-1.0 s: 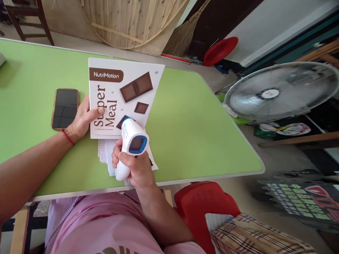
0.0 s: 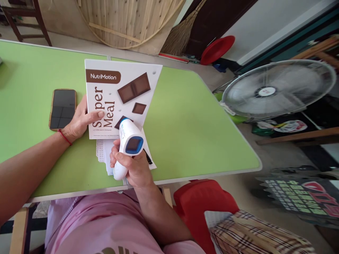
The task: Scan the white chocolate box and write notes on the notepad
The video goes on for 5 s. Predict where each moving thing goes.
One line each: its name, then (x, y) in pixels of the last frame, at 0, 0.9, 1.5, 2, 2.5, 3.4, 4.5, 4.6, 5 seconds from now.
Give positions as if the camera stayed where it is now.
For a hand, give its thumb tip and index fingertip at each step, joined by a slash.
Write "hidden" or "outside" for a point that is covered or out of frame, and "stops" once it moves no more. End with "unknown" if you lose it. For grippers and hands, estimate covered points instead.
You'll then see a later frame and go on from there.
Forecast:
white NutriMotion chocolate box: (120, 99) (122, 100) (121, 93) (122, 85) (117, 84) stops
white and blue infrared thermometer: (128, 147) (159, 124) (153, 127) (148, 125) stops
black pen: (148, 158) (148, 158) (148, 158) (135, 139) (153, 133) (127, 132) stops
left hand: (104, 115)/(103, 97) (110, 116)/(109, 102) (106, 111)/(103, 94) (101, 114)/(98, 88) (117, 139)/(124, 124) (128, 176)/(135, 156) stops
right hand: (111, 155)/(114, 147) (153, 138)/(154, 124) (157, 130)/(148, 118) (139, 142)/(130, 134) (153, 138)/(160, 119) (116, 135)/(118, 138) stops

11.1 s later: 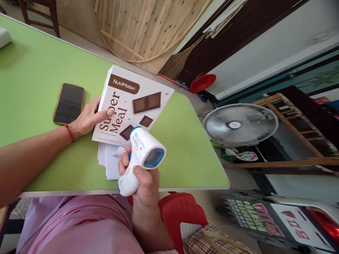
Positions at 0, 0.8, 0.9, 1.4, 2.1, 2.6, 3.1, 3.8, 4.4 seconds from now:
white NutriMotion chocolate box: (129, 109) (129, 108) (129, 108) (129, 107) (128, 108) (130, 107) (134, 97) (134, 93) (134, 93)
white and blue infrared thermometer: (140, 157) (135, 155) (135, 156) (135, 156) (176, 122) (150, 136) (152, 134) stops
black pen: hidden hidden hidden hidden hidden hidden (120, 138) (175, 154) (142, 140)
left hand: (115, 112)/(115, 107) (115, 112)/(115, 107) (115, 112)/(115, 106) (115, 112)/(114, 106) (114, 112)/(114, 104) (114, 113)/(115, 104) (119, 109)/(113, 90) (125, 133)/(127, 110) (125, 181)/(136, 171)
right hand: (130, 164)/(125, 151) (124, 158)/(121, 150) (124, 158)/(121, 149) (124, 158)/(122, 149) (166, 139)/(166, 128) (151, 141)/(143, 128) (132, 141)/(127, 138) (150, 139)/(156, 140) (122, 140)/(124, 138)

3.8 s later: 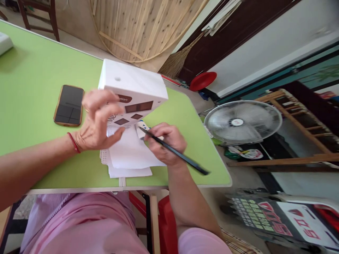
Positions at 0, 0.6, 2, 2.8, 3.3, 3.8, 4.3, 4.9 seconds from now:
black pen: (174, 151) (141, 138) (137, 141) (138, 141) stops
left hand: (123, 131)/(123, 108) (125, 179)/(136, 169) (125, 184)/(136, 169) stops
right hand: (148, 136)/(153, 137) (121, 138)/(123, 137) (119, 138)/(122, 142) (121, 138)/(123, 142) stops

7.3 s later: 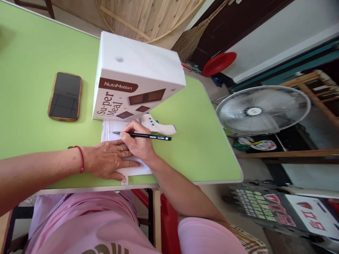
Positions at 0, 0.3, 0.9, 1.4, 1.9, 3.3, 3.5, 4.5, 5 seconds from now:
white NutriMotion chocolate box: (134, 78) (134, 78) (134, 78) (134, 78) (134, 78) (134, 78) (124, 69) (121, 78) (126, 84)
white and blue infrared thermometer: (157, 126) (157, 126) (157, 126) (157, 126) (157, 126) (157, 126) (157, 126) (145, 121) (141, 135)
black pen: (142, 135) (148, 135) (142, 154) (147, 148) (146, 158) (138, 128) (138, 129) (111, 132) (111, 132)
left hand: (126, 182)/(140, 164) (125, 182)/(139, 164) (127, 183)/(141, 164) (128, 182)/(139, 167) (126, 181)/(137, 171) (110, 73)/(80, 33) (112, 99)/(99, 83) (115, 103)/(105, 91) (115, 110)/(107, 92)
right hand: (123, 131)/(125, 136) (127, 130)/(128, 134) (125, 140)/(117, 143) (147, 136)/(134, 135) (131, 139)/(125, 135) (127, 127)/(122, 123) (125, 130)/(121, 126) (147, 129)/(145, 119) (143, 143)/(133, 142)

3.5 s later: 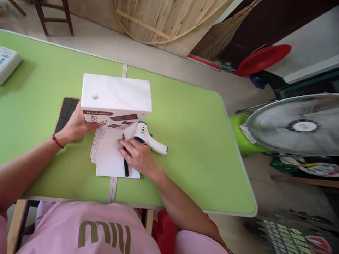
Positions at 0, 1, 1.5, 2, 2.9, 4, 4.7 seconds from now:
white NutriMotion chocolate box: (117, 102) (113, 110) (118, 115) (119, 114) (119, 114) (121, 117) (122, 106)
white and blue infrared thermometer: (149, 139) (145, 137) (129, 159) (126, 156) (127, 156) (131, 158) (143, 142)
black pen: (125, 156) (101, 156) stops
left hand: (106, 126)/(98, 108) (107, 131)/(102, 116) (107, 137)/(104, 117) (108, 141)/(104, 115) (108, 140)/(104, 117) (109, 140)/(101, 115) (104, 130)/(101, 115)
right hand: (121, 148)/(118, 142) (145, 145)/(145, 135) (123, 172)/(120, 165) (118, 170)/(117, 161) (119, 167)/(122, 166) (124, 174)/(127, 167) (151, 150)/(145, 142)

